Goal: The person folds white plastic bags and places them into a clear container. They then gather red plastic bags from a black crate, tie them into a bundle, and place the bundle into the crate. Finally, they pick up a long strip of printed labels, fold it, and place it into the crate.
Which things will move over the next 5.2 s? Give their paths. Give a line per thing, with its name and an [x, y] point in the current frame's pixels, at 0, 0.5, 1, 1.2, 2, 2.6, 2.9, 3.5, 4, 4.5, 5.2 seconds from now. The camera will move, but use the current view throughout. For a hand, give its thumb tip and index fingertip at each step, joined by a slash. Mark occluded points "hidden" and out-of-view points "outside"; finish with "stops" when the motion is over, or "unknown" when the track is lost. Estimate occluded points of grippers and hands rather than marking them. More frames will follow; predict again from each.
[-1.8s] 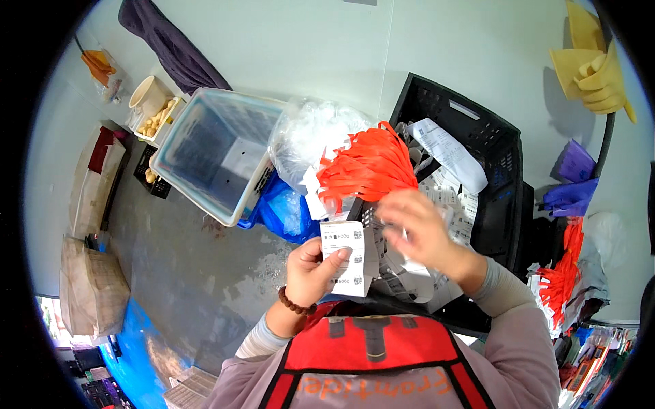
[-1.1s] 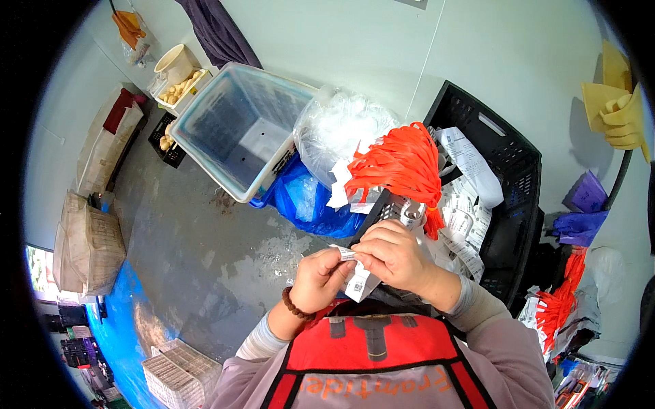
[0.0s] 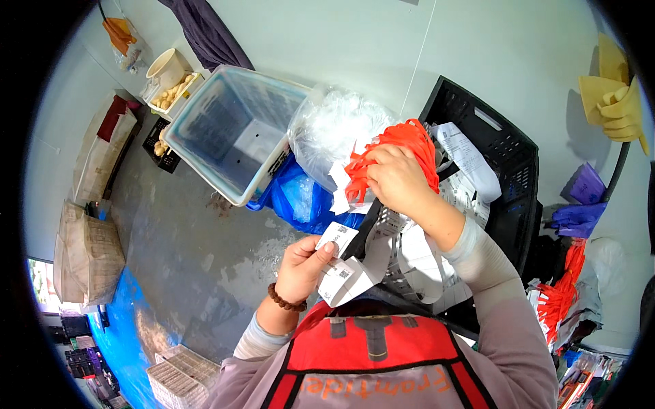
long strip of printed white labels: [342, 276] [352, 263] [351, 250] [352, 253] [348, 256] [344, 257] [346, 259] [356, 260] [357, 256] [344, 254] [348, 263]
red ribbon loop with white tag: [358, 169] [339, 176] [363, 201] [370, 191] [358, 205] [354, 208] [356, 212] [365, 213] [368, 208] [436, 220] hidden
left hand: [328, 245]/[335, 248] [346, 230]/[358, 224] [340, 218]/[353, 212] [344, 224]/[356, 218] [344, 219]/[352, 217] [338, 222]/[346, 220] [342, 226]/[349, 226] [354, 229]/[359, 227] [352, 219]/[349, 215] [331, 221]/[333, 213] [339, 248]/[336, 228]
right hand: [371, 180]/[371, 167] [375, 181]/[367, 166] [378, 203]/[371, 208] [373, 199]/[371, 208] [361, 218]/[357, 215] [357, 222]/[362, 223] [361, 229]/[364, 223] [360, 223]/[361, 214] [369, 208]/[373, 209] [420, 194]/[424, 181] [350, 248]/[350, 245]

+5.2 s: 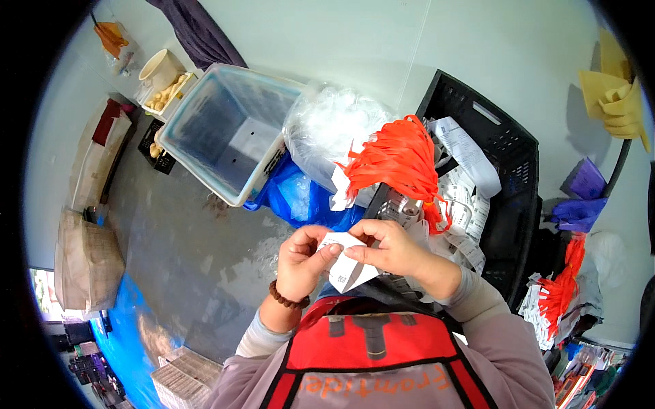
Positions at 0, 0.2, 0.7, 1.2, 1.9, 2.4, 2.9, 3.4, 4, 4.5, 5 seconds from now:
long strip of printed white labels: [348, 266] [351, 268] [345, 258] [348, 263] [342, 259] [348, 244] [363, 239] [366, 243] [363, 245] stops
red ribbon loop with white tag: hidden hidden hidden hidden [342, 165] [374, 160] [371, 201] stops
left hand: [339, 251]/[335, 230] [337, 248]/[332, 232] [339, 248]/[316, 205] [339, 249]/[340, 231] [331, 238]/[337, 236] [332, 217]/[339, 201] [355, 216]/[366, 199] [357, 215]/[362, 207] [357, 216]/[359, 214] [354, 219]/[356, 216] [356, 223]/[359, 216]
right hand: [350, 251]/[350, 248] [350, 247]/[351, 239] [348, 250]/[351, 248] [352, 248]/[355, 246] [357, 166]/[360, 160] [362, 186]/[354, 182] [367, 233]/[358, 236] [380, 210]/[382, 209] [382, 204]/[385, 202] [381, 205]/[382, 200] [382, 216]/[376, 201]

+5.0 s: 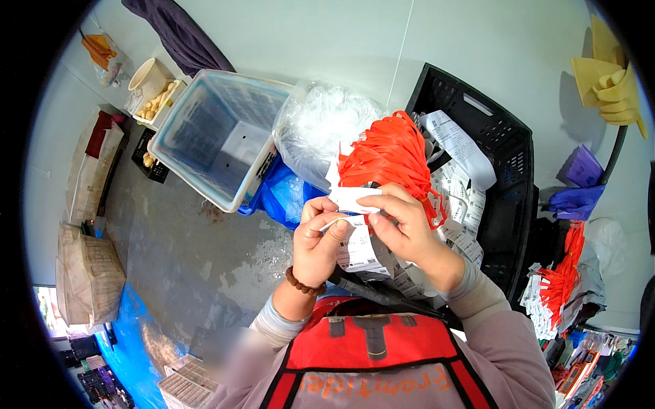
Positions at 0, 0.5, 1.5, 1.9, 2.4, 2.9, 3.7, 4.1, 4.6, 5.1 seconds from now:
long strip of printed white labels: [357, 249] [357, 251] [352, 246] [353, 245] [353, 247] [368, 247] [376, 238] [375, 243] [375, 253] [363, 247]
red ribbon loop with white tag: [357, 199] [355, 211] [352, 209] [352, 208] [351, 212] [354, 212] [369, 201] [371, 197] [391, 189] [390, 203]
left hand: [347, 225]/[350, 218] [348, 226]/[349, 222] [341, 221]/[344, 221] [341, 219]/[344, 220] [342, 221]/[344, 222] [357, 225]/[359, 222] [366, 230]/[368, 228] [356, 226]/[365, 228] [351, 227]/[363, 231] [340, 219]/[350, 219]
right hand: [373, 217]/[366, 201] [361, 222]/[369, 218] [365, 217]/[362, 211] [367, 215]/[366, 211] [369, 219]/[366, 215] [369, 210]/[372, 206] [381, 195]/[383, 194] [383, 192]/[384, 192] [401, 178]/[400, 176] [392, 202]/[393, 189]

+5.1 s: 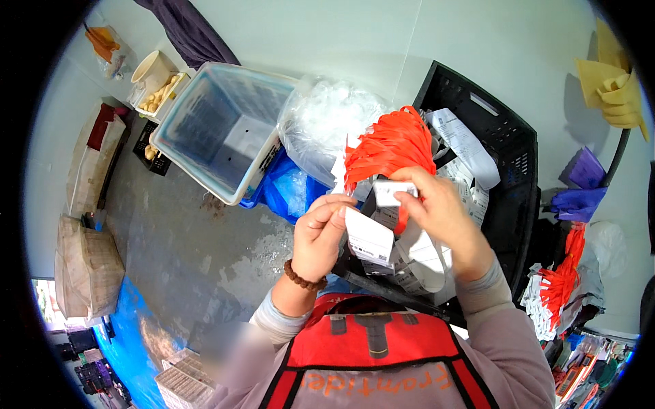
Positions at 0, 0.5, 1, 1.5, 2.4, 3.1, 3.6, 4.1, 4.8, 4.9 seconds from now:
long strip of printed white labels: [369, 239] [358, 236] [359, 241] [345, 240] [372, 224] [377, 223] [382, 230] [379, 229] [381, 223] [383, 222]
red ribbon loop with white tag: [397, 196] [394, 207] [390, 219] [386, 230] hidden hidden hidden hidden hidden hidden
red ribbon loop with white tag: hidden hidden hidden [350, 165] [372, 163] [371, 180] [376, 182] [371, 189] [379, 185] [377, 187]
left hand: [347, 211]/[357, 212] [346, 230]/[339, 196] [331, 218]/[337, 207] [330, 219]/[335, 218] [354, 191]/[363, 169] [358, 197]/[365, 191] [367, 204]/[371, 196] [367, 203]/[372, 194] [374, 208]/[373, 203] [379, 209]/[378, 200]
right hand: [399, 195]/[401, 182] [367, 240]/[357, 232] [351, 218]/[354, 211] [357, 161]/[361, 159] [383, 193]/[377, 176] [390, 197]/[386, 189] [392, 195]/[393, 186] [379, 205]/[393, 204] [394, 189]/[390, 185] [394, 190]/[391, 184]

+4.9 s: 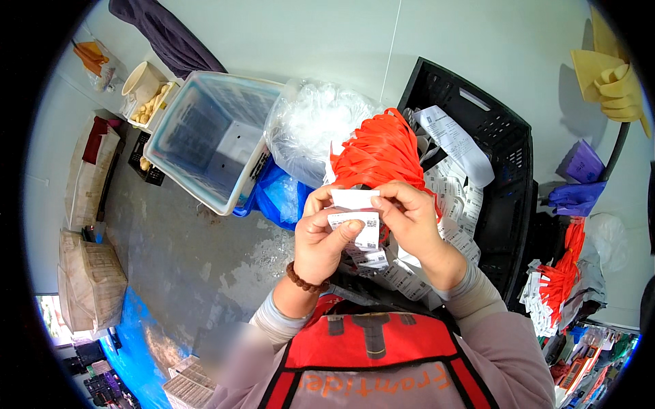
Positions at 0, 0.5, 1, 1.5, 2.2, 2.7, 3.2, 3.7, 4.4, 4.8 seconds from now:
long strip of printed white labels: [364, 237] [359, 237] [358, 240] [355, 246] [369, 246] [377, 249] [357, 248] [317, 259] [325, 253] [335, 248]
red ribbon loop with white tag: [358, 199] [355, 206] [353, 208] [350, 215] [367, 200] [369, 225] [366, 236] [362, 247] stops
red ribbon loop with white tag: hidden hidden hidden hidden hidden hidden hidden [340, 166] [297, 164] [324, 182]
left hand: [360, 224]/[359, 214] [354, 219]/[356, 212] [351, 221]/[352, 217] [353, 229]/[353, 221] [358, 226]/[367, 224] [368, 255]/[369, 244] [350, 253]/[349, 234] [300, 244]/[311, 238] [313, 234]/[321, 226] [317, 220]/[321, 211]
right hand: [376, 202]/[374, 196] [373, 211]/[371, 204] [375, 213]/[370, 206] [370, 224]/[366, 216] [381, 199]/[383, 198] [391, 217]/[394, 211] [365, 249]/[364, 238] [349, 178]/[353, 168] [331, 166]/[329, 160] [354, 205]/[349, 194]

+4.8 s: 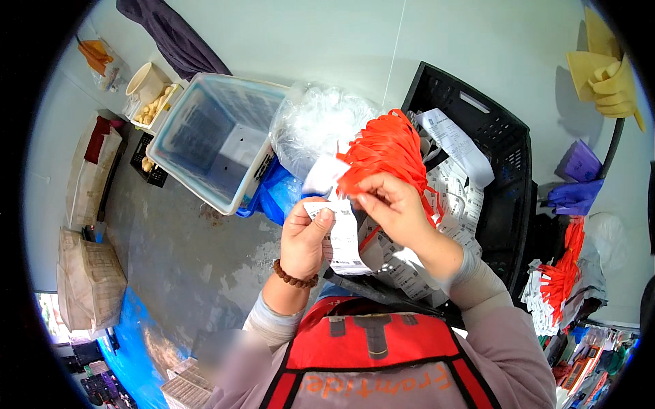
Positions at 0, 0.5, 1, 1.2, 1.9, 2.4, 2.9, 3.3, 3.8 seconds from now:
long strip of printed white labels: [343, 240] [353, 238] [358, 244] [360, 245] [354, 235] [353, 236] [361, 247] [375, 239] [380, 231]
red ribbon loop with white tag: [333, 177] [341, 189] [348, 198] [351, 201] [347, 206] [347, 206] [344, 218] [371, 191] [431, 228]
left hand: [326, 213]/[330, 205] [341, 217]/[346, 211] [355, 224]/[353, 219] [358, 227]/[356, 222] [342, 213]/[341, 203] [344, 213]/[344, 206] [357, 227]/[357, 222] [366, 230]/[366, 229] [368, 238]/[375, 229]
right hand: [361, 199]/[356, 188] [368, 226]/[361, 213] [374, 201]/[375, 202] [371, 203]/[370, 202] [366, 213]/[366, 209] [367, 215]/[367, 211] [362, 219]/[360, 213] [387, 188]/[389, 187] [424, 200]/[423, 192]

